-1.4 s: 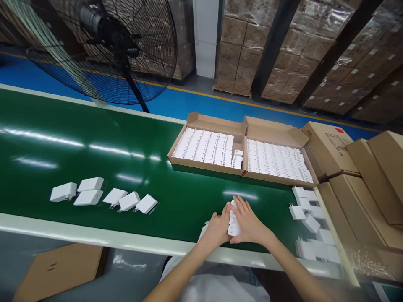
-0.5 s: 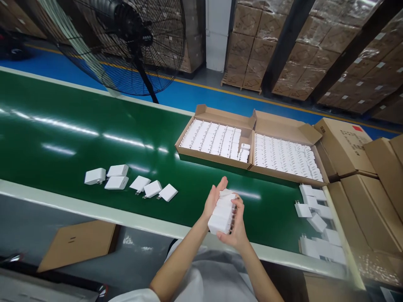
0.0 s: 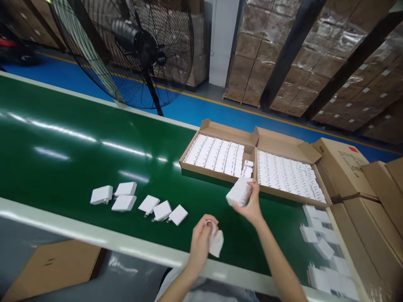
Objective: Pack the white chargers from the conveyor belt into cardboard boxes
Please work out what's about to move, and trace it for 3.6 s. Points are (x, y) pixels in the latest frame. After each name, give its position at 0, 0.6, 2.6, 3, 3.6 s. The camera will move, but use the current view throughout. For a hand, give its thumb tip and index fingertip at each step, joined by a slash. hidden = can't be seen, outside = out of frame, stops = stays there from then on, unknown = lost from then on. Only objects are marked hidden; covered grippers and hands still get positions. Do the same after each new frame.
stack of white chargers: (239, 192) (247, 164) (227, 157) hidden hidden
white wiping cloth: (215, 241) (178, 157) hidden hidden (128, 185)
flat cardboard box full of chargers: (219, 154) (217, 157) hidden (203, 167) (183, 163)
left hand: (208, 218)/(212, 222) (192, 142)/(191, 149) unknown
right hand: (235, 200)/(248, 181) (243, 164)/(242, 148) unknown

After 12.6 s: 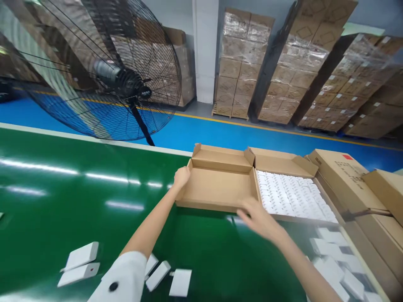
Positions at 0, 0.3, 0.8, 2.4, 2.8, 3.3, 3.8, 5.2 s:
stack of white chargers: (161, 275) (161, 275) (161, 275) (192, 291) outside (211, 282) (228, 274) outside
left hand: (192, 170)/(189, 170) (180, 183)/(183, 180) outside/(163, 287) outside/(192, 276) outside/(216, 278) outside/(201, 263) outside/(217, 256) (280, 285)/(287, 259)
right hand: (236, 210)/(229, 202) outside unknown

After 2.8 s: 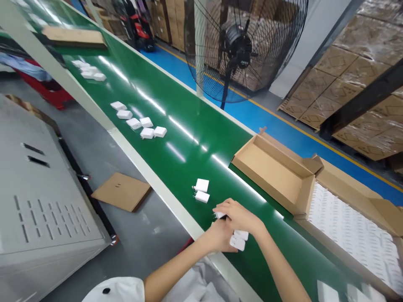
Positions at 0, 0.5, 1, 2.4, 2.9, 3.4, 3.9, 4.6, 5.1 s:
white wiping cloth: hidden hidden hidden (303, 279) outside (265, 274) (216, 204) hidden hidden
stack of white chargers: (237, 235) (242, 227) (253, 234) (315, 299) (292, 272) (273, 251) (263, 162) (244, 156) (246, 157)
stack of white chargers: (201, 190) (201, 190) (201, 190) (201, 190) (201, 190) (201, 190) (201, 190) (201, 190) (284, 266)
left hand: (237, 250)/(243, 229) (237, 253)/(236, 211) (247, 261)/(247, 218) (312, 272)/(330, 262) outside/(354, 293) (265, 251)/(280, 239) (220, 198)/(222, 199) (247, 163)/(237, 157) (264, 276)/(266, 248)
right hand: (229, 218)/(213, 212) (243, 211)/(240, 207) (253, 228)/(253, 209) (291, 279)/(299, 251) unknown

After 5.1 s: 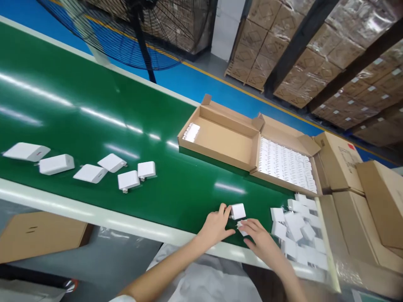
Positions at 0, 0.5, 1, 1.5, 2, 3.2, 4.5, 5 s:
stack of white chargers: (240, 218) (263, 232) (239, 229) (248, 224) (257, 223) (238, 215) (238, 226) (259, 235)
left hand: (232, 230)/(231, 208) (246, 227)/(249, 213) (226, 231)/(234, 214) (233, 228)/(245, 211) (243, 230)/(253, 209) (232, 232)/(237, 200) unknown
right hand: (248, 239)/(238, 229) (261, 244)/(260, 229) (257, 225)/(252, 213) (274, 215)/(269, 203) (268, 223)/(264, 222) (235, 238)/(240, 200) (245, 235)/(244, 214) (265, 220)/(242, 208)

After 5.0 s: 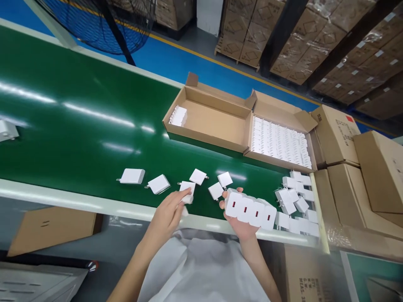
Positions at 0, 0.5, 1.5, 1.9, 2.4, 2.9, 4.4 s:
white wiping cloth: (186, 201) (148, 202) (138, 209) hidden hidden hidden hidden
stack of white chargers: (250, 211) (222, 130) (187, 101) stops
stack of white chargers: (159, 184) (159, 184) (159, 184) (176, 190) (212, 184) (223, 196) (236, 209)
left hand: (182, 201)/(191, 188) (144, 200)/(152, 193) (137, 205)/(147, 199) (173, 185)/(167, 179) (197, 191)/(197, 184) (216, 211)/(214, 195) (228, 222)/(239, 192)
right hand: (253, 196)/(231, 187) (203, 130)/(216, 112) (174, 92)/(173, 95) (193, 205)/(186, 190) (221, 182)/(222, 171) (220, 180)/(214, 178) (240, 186)/(234, 193)

